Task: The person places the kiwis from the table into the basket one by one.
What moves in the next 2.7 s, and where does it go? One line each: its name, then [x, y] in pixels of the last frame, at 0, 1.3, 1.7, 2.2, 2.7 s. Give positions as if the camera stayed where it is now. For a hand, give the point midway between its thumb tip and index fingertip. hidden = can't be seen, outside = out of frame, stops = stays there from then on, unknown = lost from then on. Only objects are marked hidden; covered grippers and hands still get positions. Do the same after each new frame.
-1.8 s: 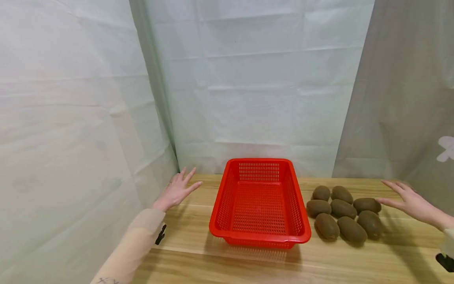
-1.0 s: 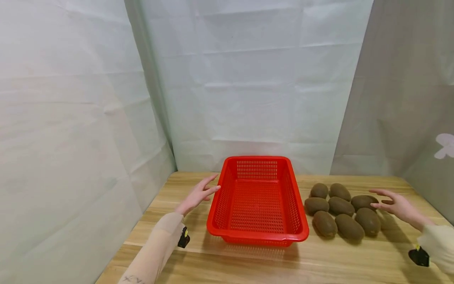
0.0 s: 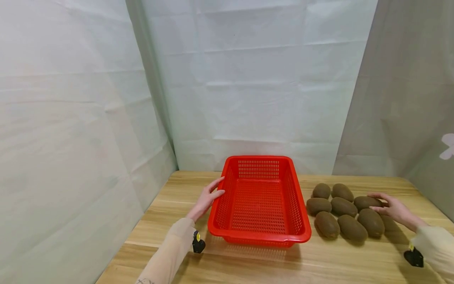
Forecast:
brown kiwi: [367, 204] [358, 190] [337, 181] [307, 176] [277, 180]
right hand: [361, 204] [354, 188] [333, 178] [301, 175] [272, 179]

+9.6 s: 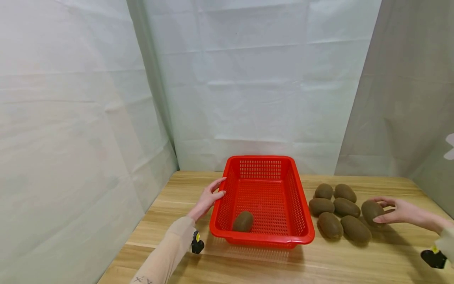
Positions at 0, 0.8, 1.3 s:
brown kiwi: [373, 212] [330, 186] [296, 181]
right hand: [365, 210] [325, 185] [290, 180]

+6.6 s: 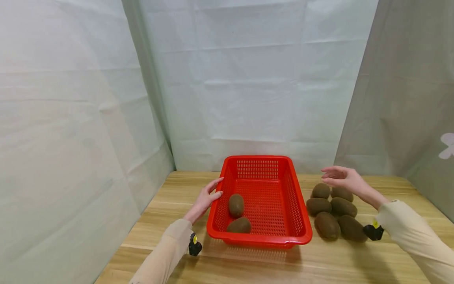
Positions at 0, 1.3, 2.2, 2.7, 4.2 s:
brown kiwi: [342, 194] [341, 192] [344, 190] [342, 182] [274, 179]
right hand: [317, 177] [340, 191] [339, 190] [339, 181] [270, 176]

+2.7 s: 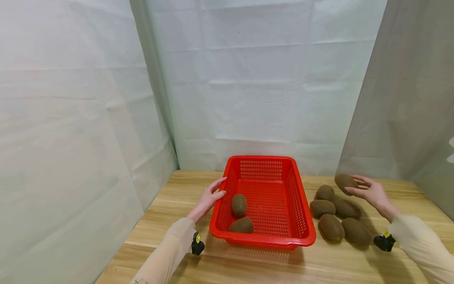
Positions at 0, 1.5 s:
brown kiwi: [346, 184] [277, 179]
right hand: [344, 183] [273, 177]

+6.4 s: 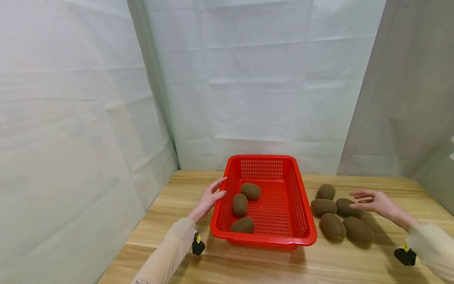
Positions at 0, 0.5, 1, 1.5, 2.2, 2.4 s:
brown kiwi: [348, 207] [349, 207] [349, 207] [345, 191] [312, 177] [300, 177]
right hand: [346, 200] [346, 206] [346, 206] [343, 190] [309, 174] [296, 175]

